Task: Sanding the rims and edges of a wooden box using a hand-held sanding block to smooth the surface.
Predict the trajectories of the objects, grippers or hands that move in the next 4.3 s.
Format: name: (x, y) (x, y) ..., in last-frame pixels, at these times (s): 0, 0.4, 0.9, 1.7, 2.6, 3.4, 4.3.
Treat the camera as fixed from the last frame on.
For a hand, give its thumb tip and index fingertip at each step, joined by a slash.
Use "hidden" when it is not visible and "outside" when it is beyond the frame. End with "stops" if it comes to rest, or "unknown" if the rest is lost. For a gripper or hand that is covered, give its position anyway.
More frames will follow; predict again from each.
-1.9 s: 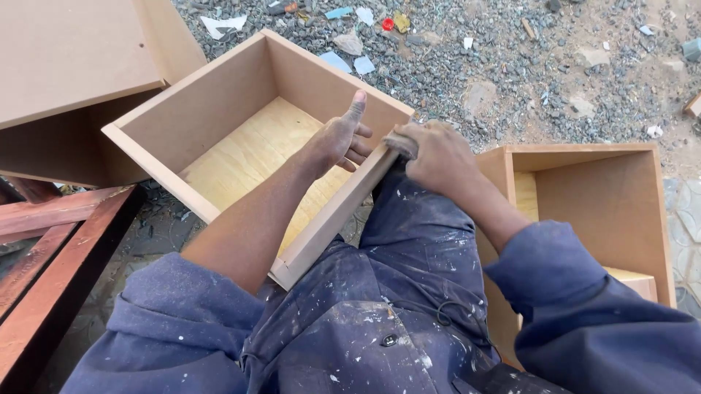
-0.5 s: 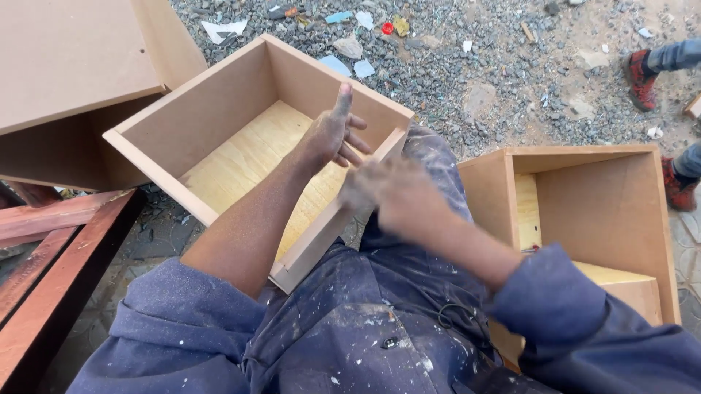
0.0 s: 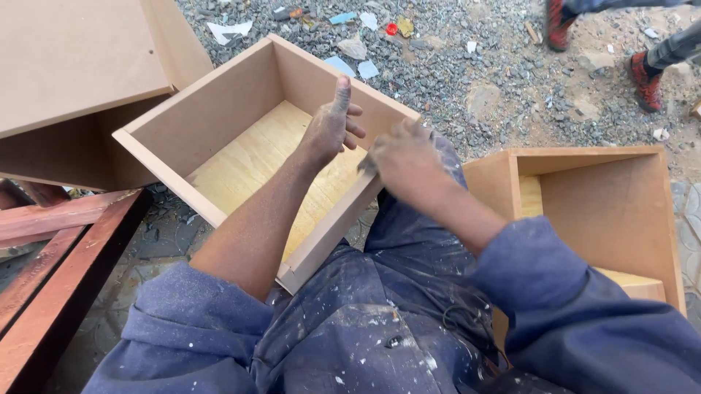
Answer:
gray sanding block: (373, 163) (372, 165) (384, 153) (349, 206) (349, 194) (374, 172) (395, 145)
left hand: (344, 78)/(359, 114) (344, 78)/(359, 113) (345, 75)/(366, 116) (360, 88)/(368, 122) (364, 128)/(370, 131) (364, 125)/(361, 141) (368, 188)/(362, 179)
right hand: (382, 160)/(373, 165) (388, 154)/(377, 158) (403, 176)/(394, 127) (363, 230)/(350, 174) (356, 222)/(359, 168) (390, 200)/(371, 157) (403, 170)/(397, 128)

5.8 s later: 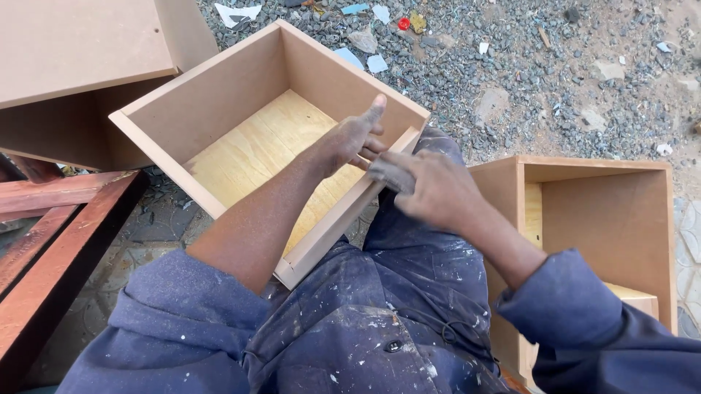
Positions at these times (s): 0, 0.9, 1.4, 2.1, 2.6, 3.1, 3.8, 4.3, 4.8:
gray sanding block: (392, 175) (407, 149) (368, 199) (391, 167) (413, 159) (409, 150) (407, 150) (368, 200) (375, 170)
left hand: (382, 93)/(381, 130) (367, 86)/(372, 129) (360, 84)/(368, 131) (368, 90)/(369, 131) (364, 89)/(367, 130) (371, 91)/(370, 132) (366, 86)/(370, 128) (362, 91)/(372, 124) (357, 81)/(367, 116)
right hand: (401, 199)/(383, 156) (416, 175)/(410, 132) (375, 231)/(352, 170) (393, 200)/(407, 138) (424, 194)/(416, 131) (419, 178)/(407, 134) (419, 178)/(409, 131) (392, 223)/(370, 173) (407, 170)/(379, 165)

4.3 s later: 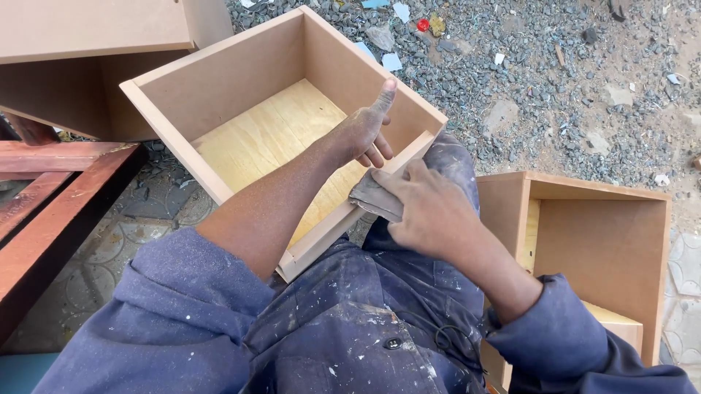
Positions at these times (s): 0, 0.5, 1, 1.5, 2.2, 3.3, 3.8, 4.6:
gray sanding block: (377, 197) (385, 168) (392, 159) (400, 156) (331, 230) (446, 180) (447, 180) (417, 170)
left hand: (387, 86)/(387, 121) (381, 75)/(383, 113) (380, 76)/(384, 116) (385, 84)/(387, 116) (382, 70)/(388, 120) (412, 159)/(426, 141) (408, 157)/(416, 141) (419, 122)/(425, 140)
right hand: (398, 223)/(381, 170) (418, 172)/(389, 163) (410, 161)/(398, 155) (414, 149)/(405, 154) (336, 246)/(326, 207) (436, 178)/(455, 160) (437, 184)/(458, 165) (412, 188)/(424, 148)

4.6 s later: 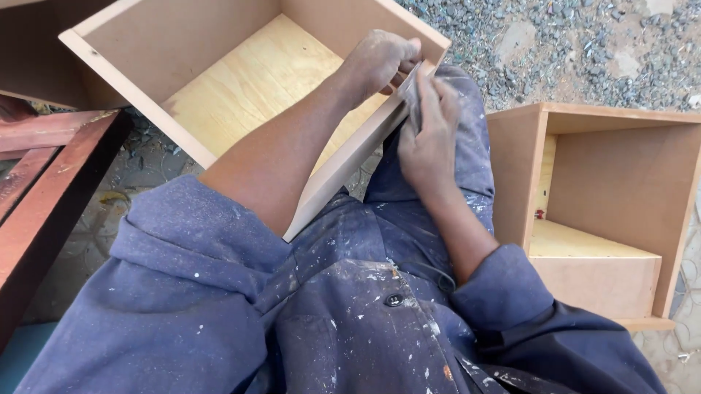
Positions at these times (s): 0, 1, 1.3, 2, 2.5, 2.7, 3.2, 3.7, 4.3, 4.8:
open wooden drawer box: (261, 79) (266, 77) (263, 78) (272, 78) (275, 78) (278, 78) (270, 79) stops
gray sanding block: (414, 98) (389, 119) (405, 99) (418, 83) (425, 91) (434, 108) (430, 121) (412, 85) stops
left hand: (414, 44)/(422, 67) (408, 28)/(419, 59) (407, 44)/(415, 67) (396, 118)/(404, 110) (393, 117)/(404, 110) (393, 123)/(404, 114) (406, 90)/(412, 93) (404, 28)/(406, 75) (388, 18)/(414, 87) (394, 16)/(415, 54)
right hand: (410, 120)/(420, 72) (383, 147)/(405, 90) (410, 132)/(421, 71) (413, 111)/(427, 52) (424, 120)/(428, 62) (429, 140)/(437, 79) (432, 152)/(430, 96) (424, 112)/(416, 67) (422, 114)/(420, 72) (419, 112)/(417, 66)

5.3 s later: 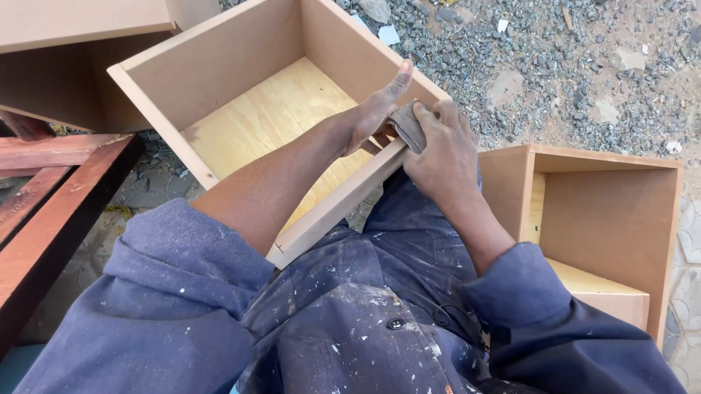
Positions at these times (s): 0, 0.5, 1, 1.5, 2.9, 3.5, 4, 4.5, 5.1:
open wooden drawer box: (283, 116) (279, 114) (280, 116) (280, 117) (278, 137) (272, 135) (267, 131) (275, 130) (273, 126)
gray sanding block: (409, 127) (418, 124) (434, 136) (455, 107) (403, 147) (322, 210) (320, 210) (361, 222) (345, 215)
left hand: (401, 67)/(422, 110) (394, 63)/(419, 120) (400, 70)/(421, 117) (405, 73)/(419, 121) (342, 154)/(330, 177) (276, 84)/(312, 131) (282, 84)/(312, 141) (287, 90)/(315, 132) (301, 104)/(321, 154)
right hand: (415, 150)/(419, 109) (422, 145)/(426, 106) (437, 164)/(434, 115) (452, 117)/(468, 103) (429, 157)/(395, 133) (352, 215)/(306, 200) (302, 229)/(271, 197) (375, 236)/(356, 203) (314, 202)/(359, 164)

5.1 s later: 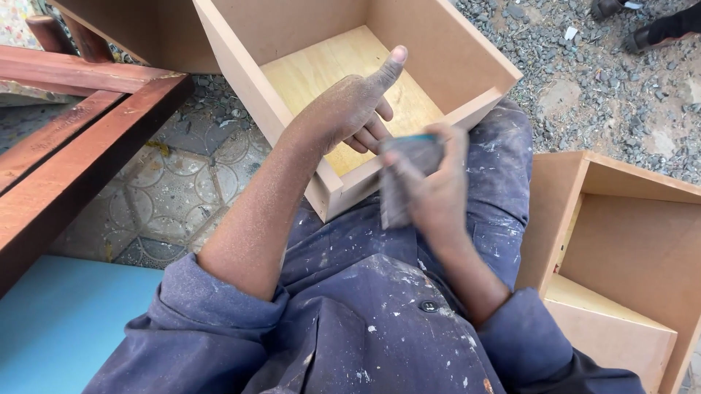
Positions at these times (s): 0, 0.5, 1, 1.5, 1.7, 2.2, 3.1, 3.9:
gray sanding block: (406, 178) (406, 190) (374, 200) (377, 213) (367, 203) (427, 170) (402, 199) (439, 171)
left hand: (393, 52)/(386, 117) (392, 47)/(393, 108) (403, 58)/(398, 120) (384, 47)/(397, 114) (385, 50)/(397, 114) (380, 46)/(392, 108) (389, 53)/(387, 119) (379, 33)/(378, 94)
right hand: (382, 159)/(427, 131) (374, 170)/(407, 145) (351, 181)/(355, 160) (348, 197)/(361, 177) (342, 178)/(347, 165) (407, 139)/(421, 125) (376, 166)/(391, 160) (420, 143)/(470, 117)

